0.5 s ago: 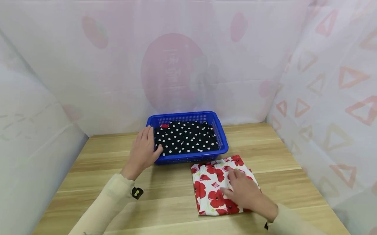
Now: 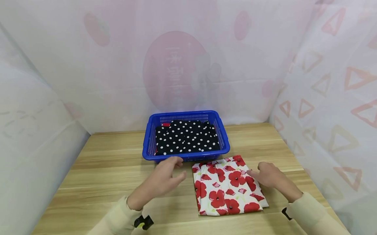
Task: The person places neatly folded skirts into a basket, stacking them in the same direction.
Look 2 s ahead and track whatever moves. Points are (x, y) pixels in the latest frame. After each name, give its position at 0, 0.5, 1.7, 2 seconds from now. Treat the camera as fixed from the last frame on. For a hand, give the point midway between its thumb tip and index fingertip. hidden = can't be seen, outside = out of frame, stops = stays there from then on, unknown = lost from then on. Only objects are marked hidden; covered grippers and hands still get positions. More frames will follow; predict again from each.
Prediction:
folded white skirt with red flowers: (228, 186) (228, 186) (233, 190) (237, 190)
left hand: (180, 166) (190, 182) (198, 185) (199, 185)
right hand: (247, 173) (247, 179) (244, 182) (248, 179)

